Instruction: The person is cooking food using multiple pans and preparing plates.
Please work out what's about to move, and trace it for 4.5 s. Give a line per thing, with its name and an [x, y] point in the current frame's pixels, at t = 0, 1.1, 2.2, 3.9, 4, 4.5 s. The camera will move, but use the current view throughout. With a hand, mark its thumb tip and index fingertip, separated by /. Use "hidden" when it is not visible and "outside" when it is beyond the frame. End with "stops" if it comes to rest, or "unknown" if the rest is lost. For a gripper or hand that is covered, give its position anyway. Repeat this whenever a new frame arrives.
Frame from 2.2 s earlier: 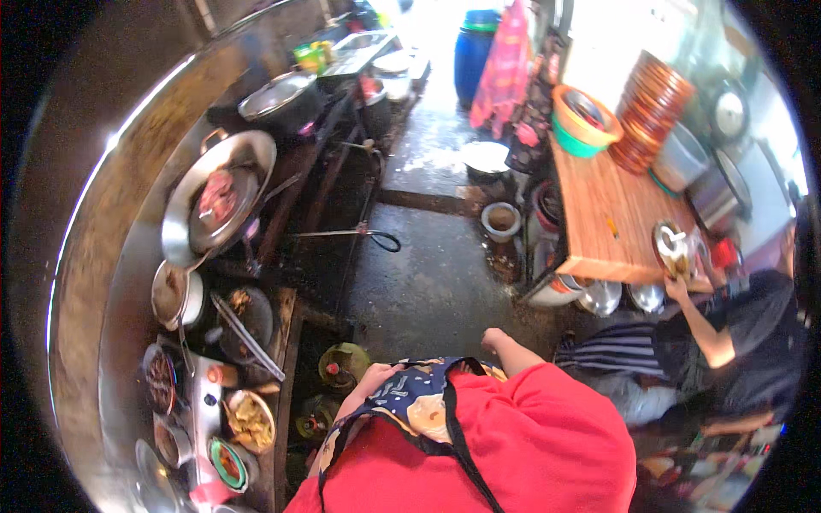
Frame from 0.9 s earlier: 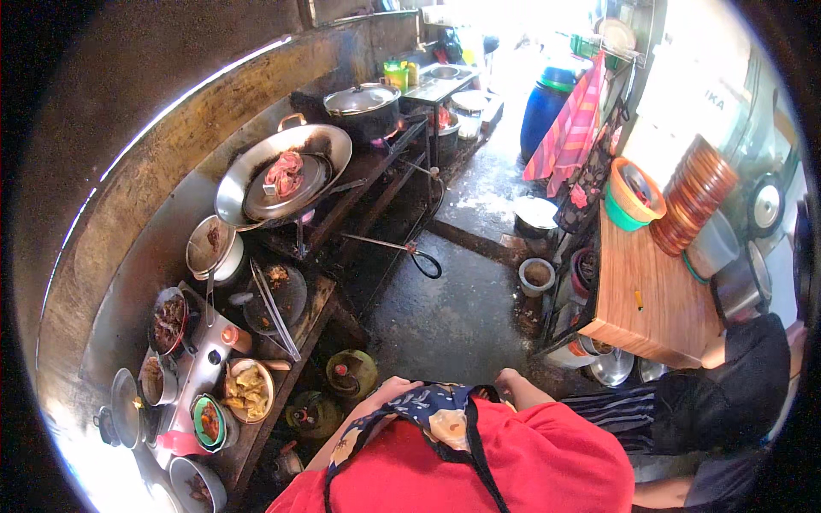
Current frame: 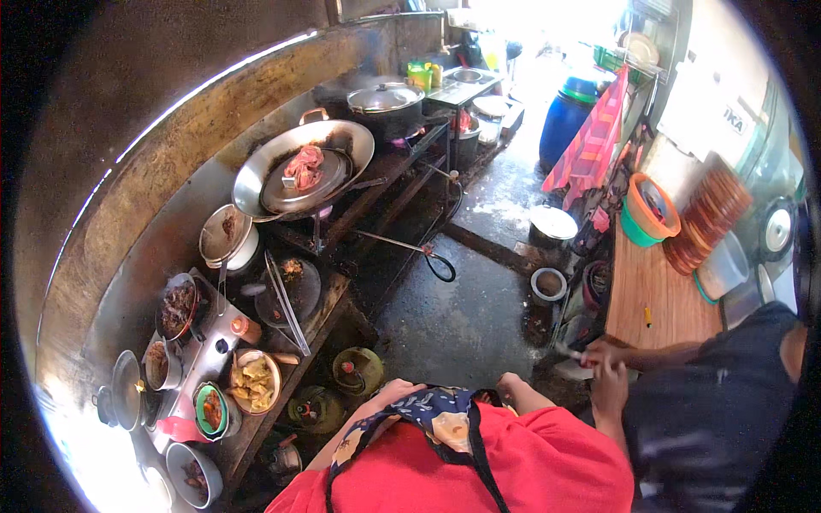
long metal tongs: [287, 303] [287, 303] [287, 303] [193, 278] [182, 287] [187, 285]
left hand: [423, 388]/[416, 396] [428, 387]/[424, 389] [397, 390]/[406, 378] [137, 499]/[126, 490] unknown
right hand: [501, 391]/[500, 390] [502, 384]/[504, 386] [482, 369]/[482, 368] [222, 284]/[212, 273] [203, 284]/[194, 275] [192, 283]/[188, 278]

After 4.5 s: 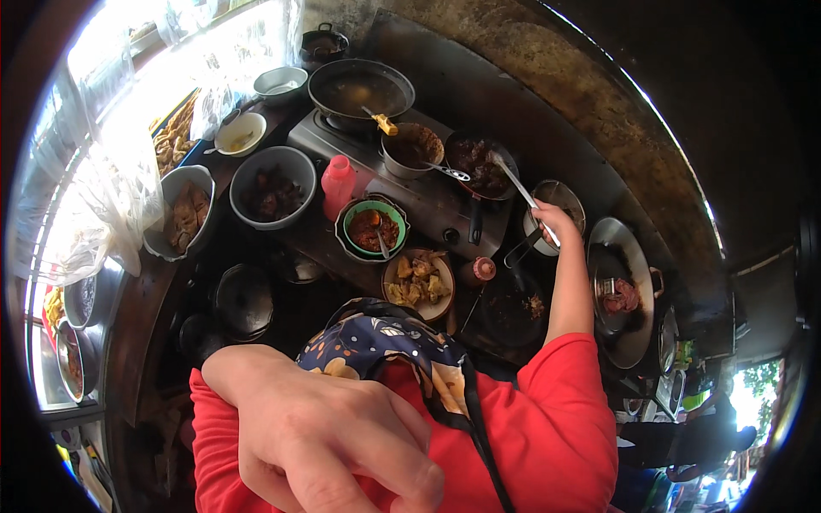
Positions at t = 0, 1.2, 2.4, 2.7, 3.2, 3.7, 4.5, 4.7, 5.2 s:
long metal tongs: [523, 195] [510, 179] [508, 179] [502, 189] [524, 187] [504, 207] [528, 203] [517, 201] [531, 197]
left hand: outside [301, 350]/[296, 339] [290, 357]/[285, 354] [299, 349]/[294, 345] [295, 362]/[288, 357] [299, 352]/[293, 349] stops
right hand: [533, 211]/[533, 198] [532, 216]/[533, 201] [536, 221]/[536, 204] [519, 227]/[517, 207] [548, 226]/[547, 209] [523, 230]/[520, 214] [555, 239]/[550, 219] [549, 238]/[544, 223] [553, 237]/[552, 220]

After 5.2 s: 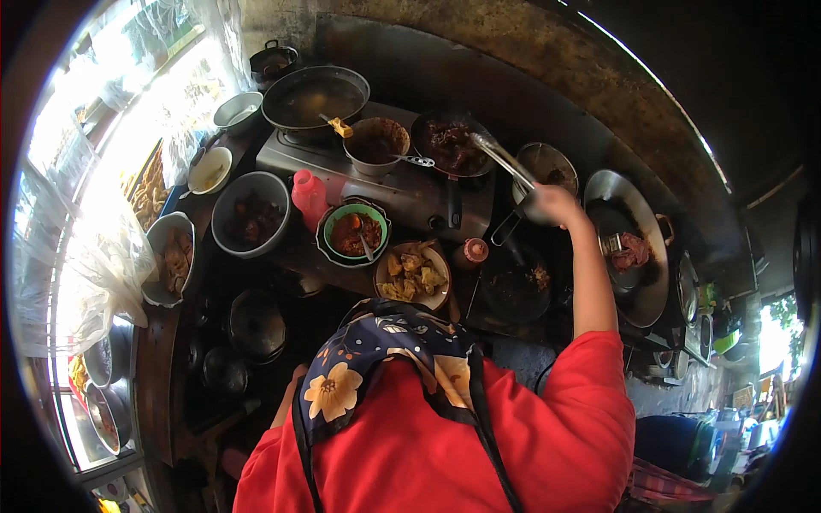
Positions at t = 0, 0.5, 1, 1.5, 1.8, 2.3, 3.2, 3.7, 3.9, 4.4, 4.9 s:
long metal tongs: [509, 165] [511, 166] [516, 178] [500, 151] [488, 155] [512, 174] [530, 285] stops
right hand: [540, 203]/[536, 186] [534, 193]/[530, 175] [532, 197]/[528, 180] [521, 183]/[519, 166] [511, 185]/[508, 167] [519, 213]/[523, 193] [506, 322]/[521, 308] [503, 314]/[514, 306] [496, 311]/[507, 302] [491, 302]/[500, 293] [489, 300]/[496, 290]

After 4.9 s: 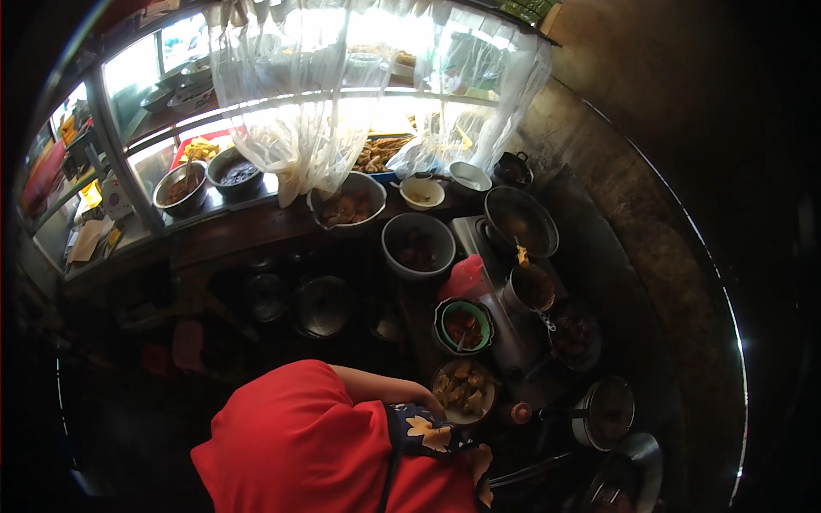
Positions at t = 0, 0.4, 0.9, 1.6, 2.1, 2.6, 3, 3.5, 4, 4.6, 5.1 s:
grey plastic bowl of light brown marinated chicken: [346, 203] [346, 203] [346, 203] [349, 201] [374, 229] [359, 304] [356, 325] [358, 354] [359, 330] [336, 307] [335, 305]
wide white lace curtain: [293, 92] [293, 92] [293, 92] [293, 92] [293, 92] [293, 92] [293, 92] [305, 140] [291, 117] [237, 140] [289, 109]
left hand: [449, 431]/[443, 437] [420, 441]/[414, 448] [405, 432]/[400, 438] [337, 225]/[338, 229] [346, 251]/[351, 252] [331, 306]/[336, 306] [378, 219]/[381, 209] [401, 207]/[404, 197] [261, 118]/[229, 112] [177, 140]/[187, 133] [226, 7]/[232, 13]
right hand: [488, 457]/[500, 457] [477, 467]/[487, 465] [446, 454]/[454, 452] [388, 430]/[396, 431] [363, 448]/[369, 449] [384, 347]/[383, 351] [371, 373]/[375, 371] [353, 403]/[353, 408] [368, 381]/[374, 382] [362, 359]/[363, 360] [367, 355]/[366, 358]

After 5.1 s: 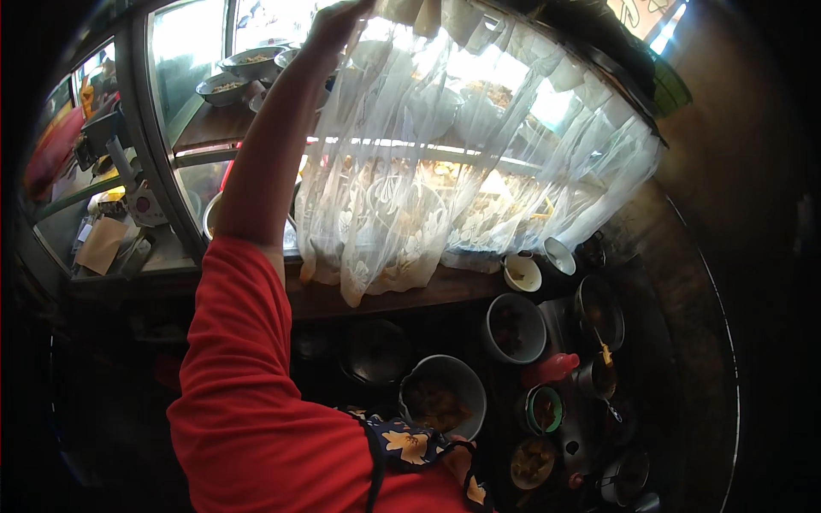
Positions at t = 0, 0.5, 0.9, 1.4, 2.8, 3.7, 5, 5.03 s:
grey plastic bowl of light brown marinated chicken: [443, 398] [439, 396] [449, 385] [477, 309] [502, 293] [502, 293] [459, 291] [464, 295]
wide white lace curtain: [404, 160] [332, 144] [354, 189] stops
left hand: outside/[367, 10] [134, 16]/[125, 17] [67, 125]/[62, 128] [296, 297]/[296, 284] [565, 459]/[594, 451] [379, 374]/[370, 304] [451, 316]/[440, 306] [449, 317]/[439, 304]
right hand: [456, 434]/[452, 437] [450, 434]/[448, 436] [461, 418]/[461, 415] [477, 330]/[472, 330] [580, 155]/[583, 143] [530, 250]/[528, 246] [504, 266]/[504, 265] [503, 265]/[503, 264]

